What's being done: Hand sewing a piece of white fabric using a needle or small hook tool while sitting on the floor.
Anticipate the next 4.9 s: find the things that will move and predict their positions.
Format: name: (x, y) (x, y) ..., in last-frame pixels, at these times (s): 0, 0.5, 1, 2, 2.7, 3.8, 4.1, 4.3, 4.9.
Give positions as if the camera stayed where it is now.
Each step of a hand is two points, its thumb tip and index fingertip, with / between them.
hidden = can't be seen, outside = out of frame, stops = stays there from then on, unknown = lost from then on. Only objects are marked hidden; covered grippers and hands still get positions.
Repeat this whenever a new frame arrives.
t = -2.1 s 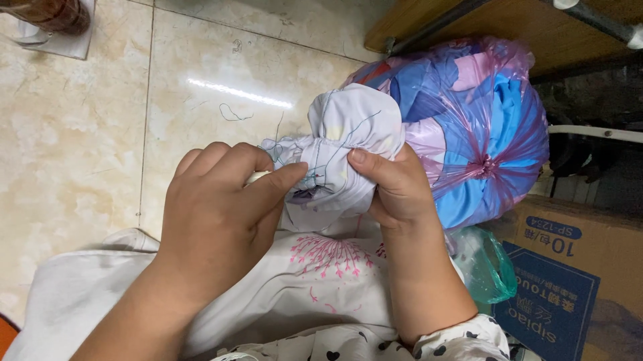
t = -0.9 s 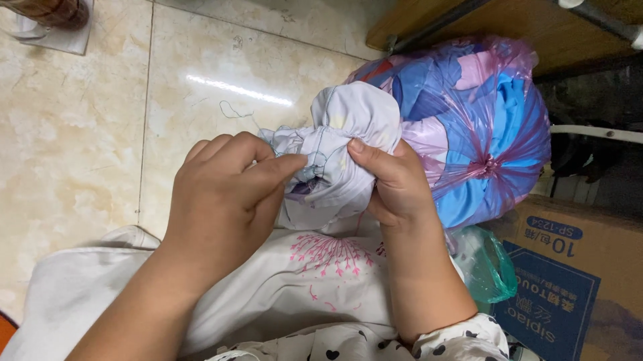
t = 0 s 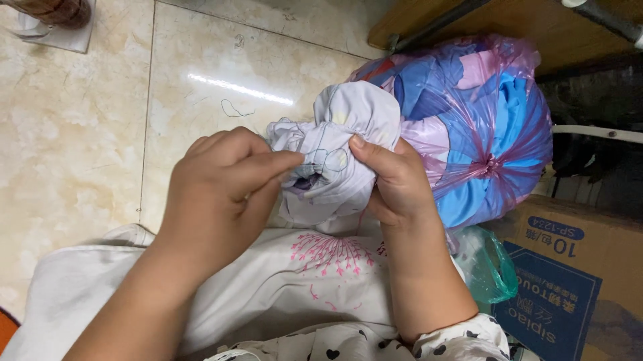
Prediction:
white patterned fabric garment: (340, 150) (338, 153) (338, 149) (340, 153) (461, 247) (320, 159) stops
small cream-handled hook tool: hidden hidden hidden hidden (418, 238) (221, 176) (221, 177) (224, 177) (229, 170)
left hand: (283, 169)/(301, 160) (285, 170)/(305, 163) (282, 169)/(302, 159) (299, 190)/(318, 186) (433, 248)/(411, 247) (251, 183)/(269, 167) (251, 182)/(267, 166) (255, 184)/(273, 170) (257, 173)/(276, 166)
right hand: (351, 145)/(337, 124) (348, 147)/(334, 126) (352, 142)/(342, 120) (348, 148)/(338, 132) (456, 252)/(460, 221) (329, 166)/(315, 129) (328, 170)/(318, 132) (326, 170)/(316, 134) (327, 162)/(311, 130)

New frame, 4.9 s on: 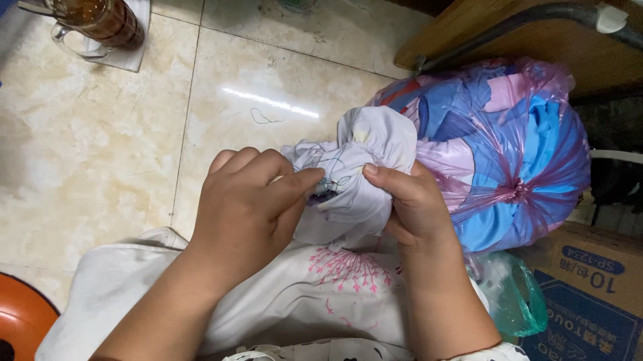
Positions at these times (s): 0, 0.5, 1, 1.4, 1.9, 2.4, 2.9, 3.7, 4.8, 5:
white patterned fabric garment: (358, 170) (359, 169) (359, 168) (355, 170) (363, 168) (354, 168) (420, 168) (404, 151) (384, 150) (384, 151)
small cream-handled hook tool: (280, 178) (283, 178) (286, 177) (288, 176) (290, 176) (316, 182) (348, 190) (347, 175) (321, 163) (321, 163)
left hand: (304, 183)/(322, 177) (302, 182)/(322, 173) (311, 187)/(332, 181) (307, 180)/(322, 175) (310, 179)/(327, 172) (315, 217)/(331, 212) (363, 197)/(369, 169) (367, 180)/(362, 177) (353, 164)/(356, 156) (354, 165)/(357, 158)
right hand: (366, 175)/(350, 145) (366, 173)/(350, 145) (364, 173)/(347, 147) (365, 171)/(349, 147) (370, 170)/(352, 144) (357, 171)/(346, 152) (436, 171)/(424, 133) (391, 172)/(392, 136) (382, 180)/(381, 146) (380, 181)/(380, 147)

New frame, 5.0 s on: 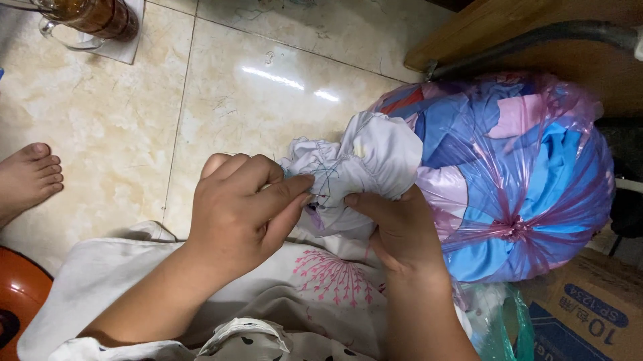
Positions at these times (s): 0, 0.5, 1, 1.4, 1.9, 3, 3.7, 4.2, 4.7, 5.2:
small cream-handled hook tool: (269, 187) (269, 186) (268, 185) (268, 187) (268, 185) (269, 182) (301, 222) hidden hidden hidden
left hand: (307, 190)/(311, 182) (269, 191)/(286, 185) (308, 190)/(311, 183) (308, 189)/(309, 184) (308, 190)/(311, 184) (307, 188)/(309, 183) (287, 232)/(300, 227) (310, 188)/(313, 182) stops

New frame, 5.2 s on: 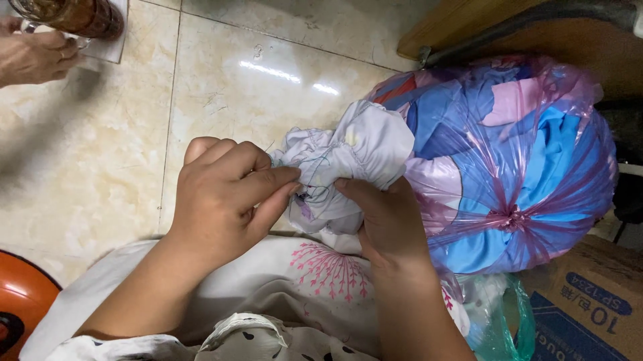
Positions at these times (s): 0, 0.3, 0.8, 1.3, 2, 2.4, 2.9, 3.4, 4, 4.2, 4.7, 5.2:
white patterned fabric garment: (346, 162) (346, 162) (346, 163) (339, 161) (311, 172) (325, 165) (341, 165) (339, 166) (337, 165) (335, 166) (337, 170) (338, 171)
small cream-handled hook tool: hidden hidden hidden hidden (260, 176) (263, 172) (245, 186) (251, 186) hidden hidden hidden hidden
left hand: (295, 180)/(299, 175) (296, 181)/(299, 176) (301, 200)/(308, 194) (296, 212)/(306, 210) (302, 176)/(292, 186) (291, 179)/(284, 157) (284, 190)/(290, 173) (289, 189)/(295, 175) (286, 201)/(297, 194) (253, 196)/(267, 190) (292, 190)/(293, 184) (292, 190)/(293, 184)
right hand: (338, 183)/(346, 148) (337, 182)/(350, 144) (338, 184)/(343, 150) (326, 188)/(332, 160) (287, 218)/(295, 170) (310, 200)/(317, 149) (336, 191)/(340, 139) (333, 190)/(338, 143) (328, 183)/(328, 154) (329, 180)/(332, 142) (331, 191)/(332, 147) (332, 188)/(328, 157)

